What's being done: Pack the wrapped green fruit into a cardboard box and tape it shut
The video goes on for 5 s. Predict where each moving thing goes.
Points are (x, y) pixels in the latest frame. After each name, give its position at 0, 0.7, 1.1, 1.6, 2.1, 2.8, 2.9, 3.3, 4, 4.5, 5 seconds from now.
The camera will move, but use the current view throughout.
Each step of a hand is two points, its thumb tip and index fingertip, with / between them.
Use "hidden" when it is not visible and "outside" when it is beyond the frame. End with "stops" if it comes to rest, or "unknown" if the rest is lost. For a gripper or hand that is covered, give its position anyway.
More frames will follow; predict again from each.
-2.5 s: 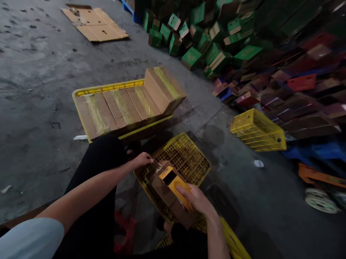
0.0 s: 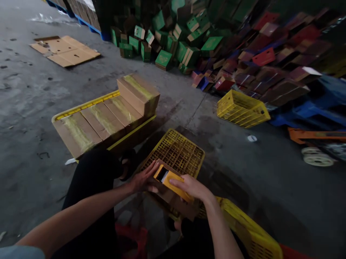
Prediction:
yellow tape dispenser: (173, 183) (182, 190) (194, 197) (195, 201) (199, 204) (203, 209) (201, 205) (201, 206) (206, 213) (207, 215) (212, 226)
small brown cardboard box: (172, 194) (174, 194) (175, 194) (174, 194) (175, 192) (175, 191) (174, 187) stops
left hand: (158, 191)/(158, 163) (161, 199)/(166, 174) (161, 199)/(166, 172) (165, 206)/(173, 180) (167, 200)/(177, 180) (164, 196)/(177, 179) (163, 191)/(177, 178) (168, 197)/(181, 180) (171, 202)/(183, 183) (171, 205)/(186, 190) (169, 204)/(184, 188)
right hand: (171, 180)/(175, 188) (178, 188)/(183, 196) (186, 196)/(194, 202) (189, 198)/(197, 206) (194, 203)/(200, 208) (197, 203)/(199, 212) (195, 200)/(198, 211) (195, 200)/(197, 208) (202, 208)/(202, 218) (203, 210)/(204, 220) (210, 223)/(212, 232)

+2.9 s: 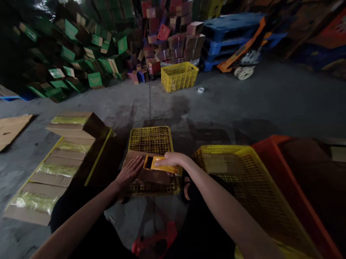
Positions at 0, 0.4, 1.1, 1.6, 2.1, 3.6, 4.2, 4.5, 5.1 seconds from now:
yellow tape dispenser: (163, 165) (164, 166) (170, 168) (171, 168) (183, 172) (191, 178) (191, 178) (191, 178) (201, 198)
small brown cardboard box: (147, 170) (147, 169) (147, 169) (147, 168) (147, 168) (148, 165) (149, 166) (148, 165) (157, 181)
left hand: (144, 180)/(145, 161) (149, 180)/(149, 160) (152, 182)/(152, 161) (154, 183)/(157, 164) (153, 184)/(156, 163) (168, 191)/(170, 168) (161, 179)/(163, 163) (131, 155)/(129, 154) (134, 169)/(137, 177)
right hand: (155, 165)/(165, 170) (154, 166)/(165, 170) (163, 167)/(172, 173) (164, 167)/(173, 173) (178, 171)/(187, 176) (185, 177)/(194, 181) unknown

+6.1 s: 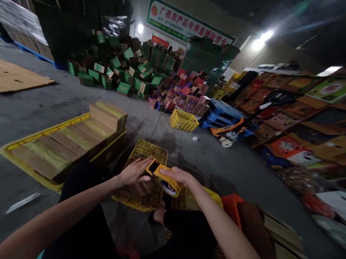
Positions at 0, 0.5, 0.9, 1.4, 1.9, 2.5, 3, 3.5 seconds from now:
yellow tape dispenser: (164, 178) (167, 181) (169, 183) (170, 183) (174, 189) (173, 189) (180, 201) (178, 210)
small brown cardboard box: (139, 183) (143, 182) (144, 182) (144, 181) (147, 180) (149, 176) (152, 177) (152, 177)
left hand: (149, 179)/(153, 160) (150, 180)/(153, 162) (152, 185)/(159, 166) (150, 184)/(159, 165) (150, 187)/(162, 171) (151, 190)/(164, 170) (150, 193)/(163, 174) (148, 194)/(163, 175)
right hand: (161, 170)/(165, 180) (165, 175)/(168, 186) (167, 175)/(170, 183) (170, 178)/(171, 187) (173, 184)/(175, 191) (172, 184)/(174, 193) (180, 194)/(180, 207) (179, 202)/(179, 210)

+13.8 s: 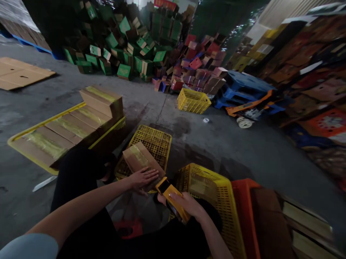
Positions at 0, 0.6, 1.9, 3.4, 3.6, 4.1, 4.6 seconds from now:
yellow tape dispenser: (173, 199) (177, 203) (185, 195) (167, 180) (167, 181) (171, 183) (170, 186)
small brown cardboard box: (143, 167) (144, 167) (154, 175) (137, 169) (137, 168) (142, 166) (142, 167)
left hand: (148, 193)/(159, 176) (149, 197)/(161, 179) (137, 155)/(138, 164) (137, 169)/(144, 152) (139, 176)/(147, 156) (143, 187)/(154, 159) (149, 191)/(160, 165)
right hand: (170, 192)/(172, 203) (173, 193)/(176, 206) (179, 188)/(184, 197) (164, 172)/(168, 184) (164, 173)/(169, 185) (169, 177)/(174, 185) (169, 181)/(175, 188)

